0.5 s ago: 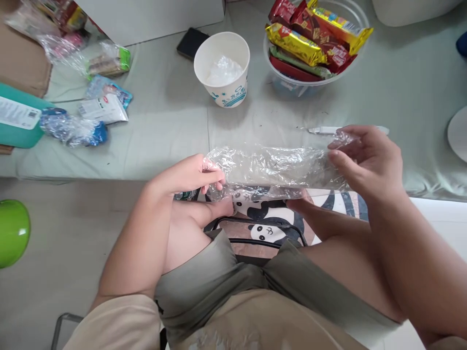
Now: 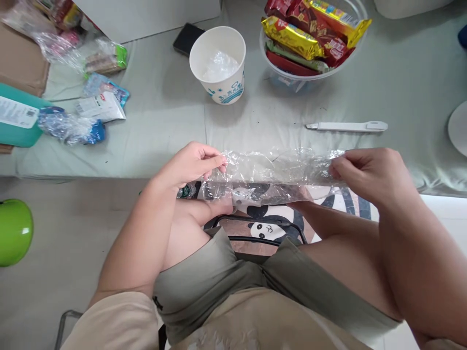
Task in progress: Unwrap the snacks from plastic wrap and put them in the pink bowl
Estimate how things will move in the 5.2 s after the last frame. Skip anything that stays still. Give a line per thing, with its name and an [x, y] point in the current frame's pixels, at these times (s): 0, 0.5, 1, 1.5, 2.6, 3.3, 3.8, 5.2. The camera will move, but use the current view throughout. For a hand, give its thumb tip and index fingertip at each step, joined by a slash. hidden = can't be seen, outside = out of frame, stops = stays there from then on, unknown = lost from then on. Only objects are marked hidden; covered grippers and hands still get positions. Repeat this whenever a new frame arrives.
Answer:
clear plastic wrap sheet: [276, 173] [271, 178] [268, 165] [259, 157] [254, 145] [258, 144] [246, 129] [257, 152]
left hand: [227, 162]/[225, 169] [229, 166]/[229, 156] [217, 150]/[210, 146] [212, 147]/[205, 145] [214, 125]/[200, 125] [218, 125]/[201, 123] [201, 105]/[181, 109] [217, 139]/[207, 142]

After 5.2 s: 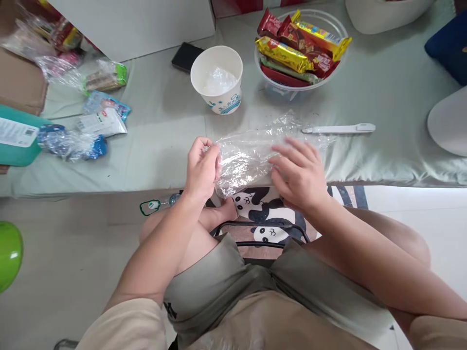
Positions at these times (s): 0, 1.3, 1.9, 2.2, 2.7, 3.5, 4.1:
clear plastic wrap sheet: [259, 157] [245, 161] [260, 184] [272, 204] [255, 192] [267, 181] [272, 163]
left hand: [220, 147]/[211, 151] [203, 155]/[195, 155] [230, 170]/[229, 173] [244, 190]/[260, 159] [241, 170]/[234, 172] [251, 180]/[248, 182] [248, 168]/[240, 184]
right hand: [274, 170]/[266, 164] [300, 134]/[297, 131] [270, 177]/[268, 174] [280, 184]/[271, 181] [275, 189]/[274, 191] [276, 188]/[272, 185] [287, 167]/[302, 190]

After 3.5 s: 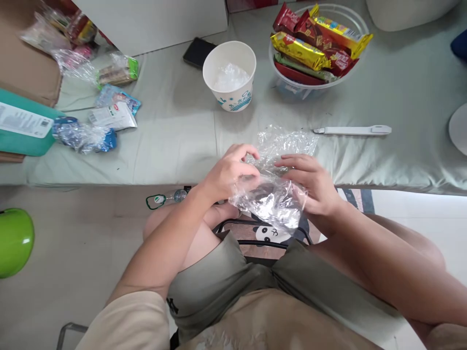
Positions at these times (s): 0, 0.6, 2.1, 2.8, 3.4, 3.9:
clear plastic wrap sheet: [276, 180] [282, 162] [274, 156] [298, 133] [283, 152] [275, 136]
left hand: [260, 178]/[256, 181] [257, 166]/[248, 182] [247, 151]/[252, 148] [254, 134]/[261, 137] [276, 153]/[277, 149] [266, 136]/[266, 127]
right hand: [285, 187]/[280, 185] [297, 167]/[312, 191] [295, 159]/[298, 137] [298, 148]/[296, 155] [290, 151]/[289, 151] [278, 135]/[287, 124]

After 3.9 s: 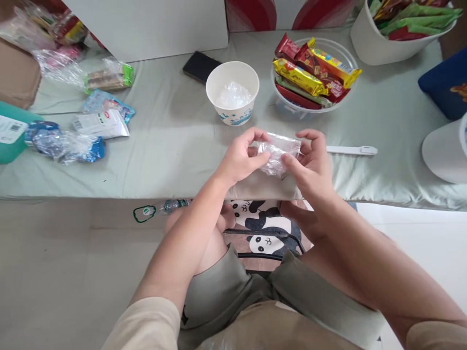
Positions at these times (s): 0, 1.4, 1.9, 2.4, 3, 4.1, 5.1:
clear plastic wrap sheet: [277, 155] hidden hidden hidden hidden [235, 96] [235, 96]
bunch of blue snack packets: [109, 104] [109, 104] [109, 104] [113, 102] [146, 43] [298, 143] [285, 147]
wrapped white snack packet: [103, 124] [103, 124] [103, 124] [106, 128] [128, 99] [246, 150] [225, 150]
white utility knife: [346, 150] [346, 150] [346, 150] [346, 150] [346, 150] [346, 150] [310, 147]
clear plastic snack wrapping: hidden [107, 108] [107, 108] [109, 102] [133, 43] [296, 142] [286, 146]
left hand: [269, 154]/[268, 145] [157, 103]/[160, 118] [151, 132]/[147, 144] [149, 134]/[145, 142] unknown
right hand: [281, 154]/[290, 144] [216, 109]/[223, 106] [113, 138]/[97, 111] [121, 131]/[99, 102] [150, 120]/[129, 70] [310, 152]/[307, 147] [306, 150]/[302, 150]

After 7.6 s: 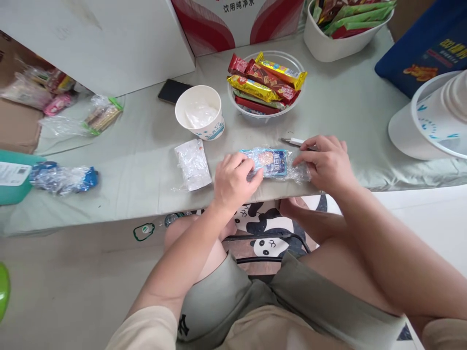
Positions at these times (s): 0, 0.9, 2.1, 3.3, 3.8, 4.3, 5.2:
bunch of blue snack packets: [266, 162] [262, 163] [265, 168] [263, 170] [259, 172] [257, 170] [260, 162]
clear plastic snack wrapping: [281, 165] [263, 165] [238, 171] [265, 149] [266, 158] [263, 164] [262, 167]
left hand: [259, 169]/[251, 174] [256, 167]/[253, 169] [240, 177]/[229, 157] [256, 182]/[257, 164] [253, 193]/[237, 198] [240, 175]/[244, 172] [249, 168]/[258, 155]
right hand: [306, 161]/[293, 165] [282, 173]/[269, 155] [288, 160]/[283, 160] [275, 173]/[270, 172] [268, 183]/[257, 168] [263, 179]/[255, 164] [268, 169]/[253, 156]

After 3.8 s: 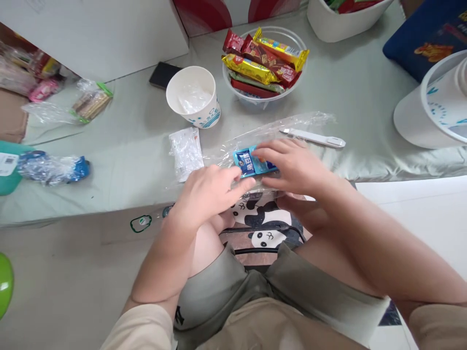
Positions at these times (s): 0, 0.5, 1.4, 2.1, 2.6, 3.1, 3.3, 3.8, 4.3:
bunch of blue snack packets: [255, 161] [254, 160] [257, 151] [294, 45] [253, 75] [256, 70] stops
clear plastic snack wrapping: [263, 146] [260, 152] [259, 156] [259, 156] [259, 156] [259, 156] [259, 156] [265, 156] [268, 152]
left hand: [249, 183]/[232, 189] [235, 164]/[239, 160] [244, 157]/[255, 143] [261, 149]/[264, 127] [265, 153]/[270, 134] [262, 153]/[265, 138] [254, 152]/[259, 143] [255, 160]/[262, 145] [257, 159]/[264, 144]
right hand: [264, 173]/[253, 157] [259, 169]/[252, 154] [265, 158]/[250, 145] [270, 90]/[280, 51] [250, 88]/[235, 51] [286, 98]/[281, 97] [304, 126]/[323, 96] [327, 101]/[312, 110] [321, 112]/[327, 93]

